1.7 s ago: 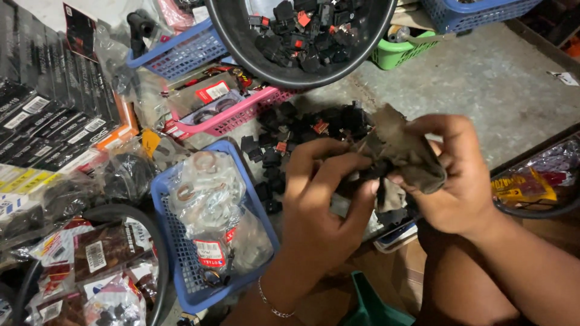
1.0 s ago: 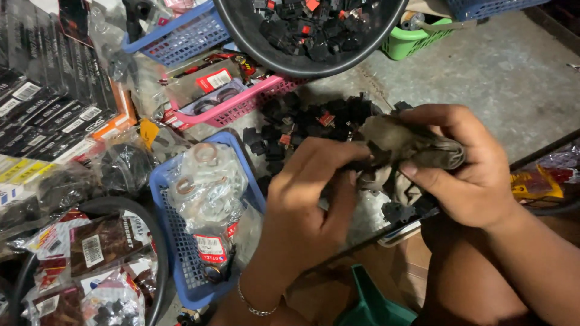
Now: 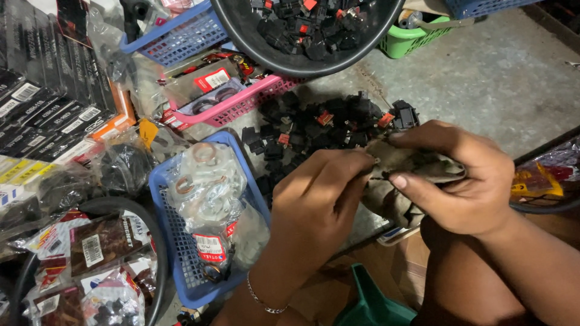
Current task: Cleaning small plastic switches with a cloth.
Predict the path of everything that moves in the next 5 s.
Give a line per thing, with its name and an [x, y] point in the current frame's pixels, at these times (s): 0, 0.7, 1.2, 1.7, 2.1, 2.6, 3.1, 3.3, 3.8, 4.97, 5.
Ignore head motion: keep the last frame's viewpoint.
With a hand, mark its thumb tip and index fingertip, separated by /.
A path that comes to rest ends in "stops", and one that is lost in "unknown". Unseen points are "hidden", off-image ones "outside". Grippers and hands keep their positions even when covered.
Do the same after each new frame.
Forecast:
dirty olive-beige cloth: [408, 174] [408, 185] [426, 162] [424, 147] [436, 127] [399, 161] [399, 177] [402, 180] [404, 158] [380, 152] [376, 162]
small black plastic switch: hidden hidden hidden hidden hidden [335, 158] [332, 165] [341, 166] [352, 171] hidden hidden
left hand: [367, 175]/[367, 158] [369, 174]/[361, 159] [366, 222]/[375, 207] [318, 137]/[293, 105] [325, 189]/[334, 171] [337, 176]/[336, 141] [337, 174]/[349, 153] [335, 170]/[347, 152] [379, 180]/[379, 141] [335, 138]/[332, 142] [339, 141]/[337, 144]
right hand: [396, 177]/[402, 140] [383, 176]/[396, 164] [421, 144]/[419, 138] [433, 115]/[439, 106] [458, 105]/[475, 90] [383, 149]/[380, 113] [390, 169]/[384, 132] [400, 174]/[395, 141] [432, 136]/[420, 123] [402, 138]/[390, 127] [394, 149]/[383, 133]

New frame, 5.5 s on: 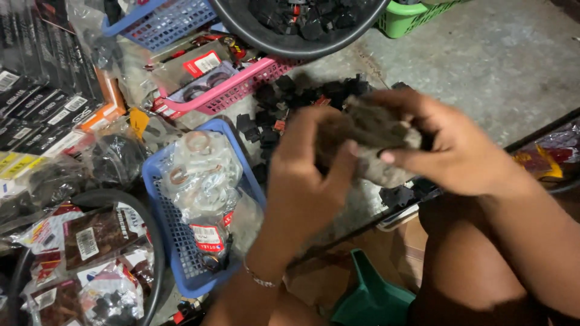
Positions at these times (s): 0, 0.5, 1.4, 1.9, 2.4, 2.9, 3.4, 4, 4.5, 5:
dirty olive-beige cloth: [379, 140] [386, 165] [416, 139] [386, 154] [408, 148] [407, 149] [448, 124] [375, 139] [406, 157] [394, 155]
small black plastic switch: hidden hidden [372, 139] [375, 151] [377, 162] [371, 157] [386, 159] [382, 174] [379, 185] [360, 174]
left hand: [356, 144]/[345, 117] [375, 174]/[366, 153] [386, 168]/[359, 116] [366, 174]/[364, 132] [400, 184]/[379, 128] [393, 195]/[372, 128] [407, 187]/[382, 125] [359, 157]/[357, 128] [400, 192]/[371, 148] [378, 198]/[354, 153]
right hand: [380, 160]/[369, 103] [384, 189]/[357, 130] [456, 182]/[444, 102] [383, 162]/[379, 105] [403, 155]/[399, 115] [411, 141]/[403, 117] [473, 99]/[426, 79] [365, 163]/[343, 113] [433, 141]/[378, 128] [391, 189]/[360, 137]

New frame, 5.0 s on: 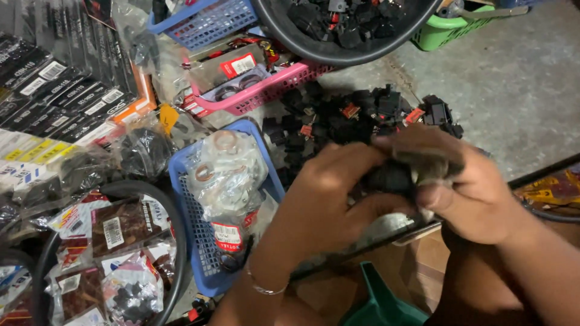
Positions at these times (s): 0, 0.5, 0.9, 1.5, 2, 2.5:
dirty olive-beige cloth: [426, 161] [477, 150] [424, 156] [423, 170] [442, 164] [437, 136]
small black plastic switch: [390, 178] [427, 190] [397, 167] [394, 168] [394, 181] [400, 171]
left hand: [407, 203]/[384, 157] [435, 228]/[424, 175] [405, 179]/[388, 140] [395, 181]/[395, 135] [405, 205]/[397, 163] [419, 196]/[400, 146]
right hand: [423, 195]/[389, 142] [505, 151]/[439, 115] [408, 175]/[395, 129] [417, 178]/[400, 151] [443, 196]/[394, 140] [449, 151]/[410, 128]

